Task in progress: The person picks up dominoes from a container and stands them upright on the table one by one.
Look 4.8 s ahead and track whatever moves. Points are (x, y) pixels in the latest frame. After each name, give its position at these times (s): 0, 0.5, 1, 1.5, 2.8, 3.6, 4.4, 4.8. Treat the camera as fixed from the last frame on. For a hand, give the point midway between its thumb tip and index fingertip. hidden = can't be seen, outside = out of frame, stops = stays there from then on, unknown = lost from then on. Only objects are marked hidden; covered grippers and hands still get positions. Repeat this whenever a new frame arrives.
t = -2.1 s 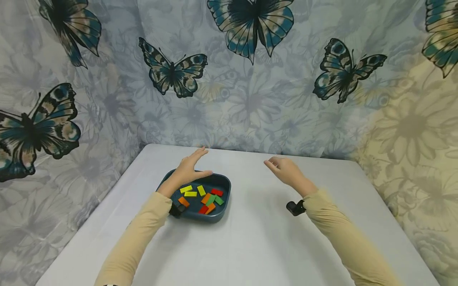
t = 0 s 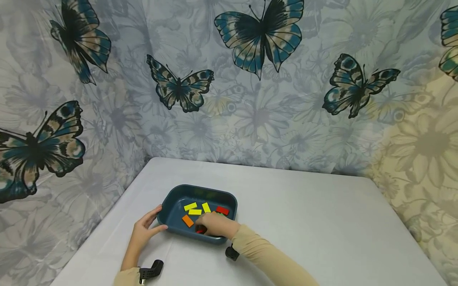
red domino: (202, 231) (201, 231) (203, 223) (206, 215) (246, 208) stops
right hand: (206, 235) (206, 236) (207, 237) (210, 219) (252, 208) (254, 209) (233, 182) (223, 198)

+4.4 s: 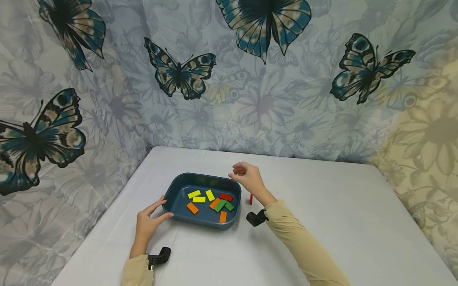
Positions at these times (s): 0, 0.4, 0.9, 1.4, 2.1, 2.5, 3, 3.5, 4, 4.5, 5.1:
red domino: (226, 197) (226, 197) hidden hidden (216, 186) (220, 181) (227, 182) (242, 181) (259, 189) (260, 198) (259, 199)
right hand: (237, 173) (227, 188) (226, 195) (228, 197) (222, 187) (225, 181) (232, 180) (248, 179) (265, 188) (266, 197) (266, 199)

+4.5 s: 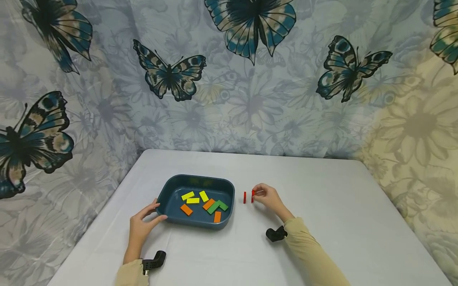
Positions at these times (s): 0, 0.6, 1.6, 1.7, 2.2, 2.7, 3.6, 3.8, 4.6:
right hand: (259, 195) (258, 197) (260, 196) (260, 196) (258, 187) (242, 180) (220, 212) (221, 216) (219, 220)

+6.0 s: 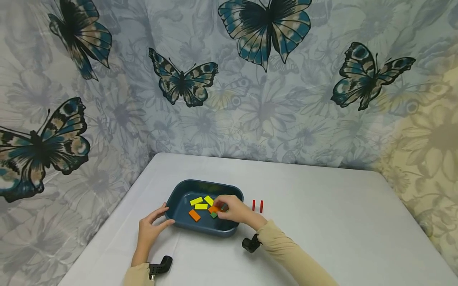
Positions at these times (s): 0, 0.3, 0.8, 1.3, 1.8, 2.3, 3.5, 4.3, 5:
orange domino: (214, 210) (229, 202) (250, 192) (268, 195) (273, 205) stops
right hand: (221, 211) (233, 202) (255, 190) (274, 194) (279, 203) (278, 205) (277, 189) (232, 188) (214, 204)

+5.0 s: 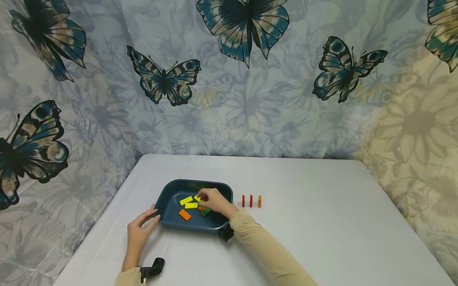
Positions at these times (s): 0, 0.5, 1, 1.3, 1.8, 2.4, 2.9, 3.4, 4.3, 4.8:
orange domino: (202, 207) (200, 209) (201, 211) (201, 211) (202, 215) (200, 217) (198, 209) (208, 201) (254, 190) (272, 192)
right hand: (203, 201) (205, 208) (205, 208) (205, 208) (205, 207) (203, 218) (201, 212) (213, 202) (260, 188) (278, 190)

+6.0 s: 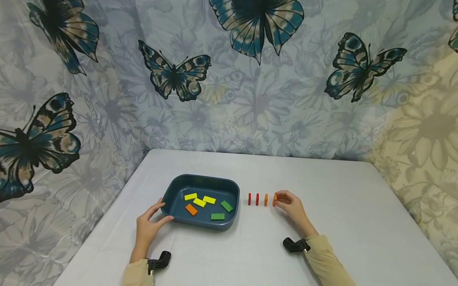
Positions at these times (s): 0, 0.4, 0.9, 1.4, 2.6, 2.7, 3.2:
right hand: (281, 199) (282, 199) (285, 197) (271, 183) (190, 195) (190, 199) (194, 204)

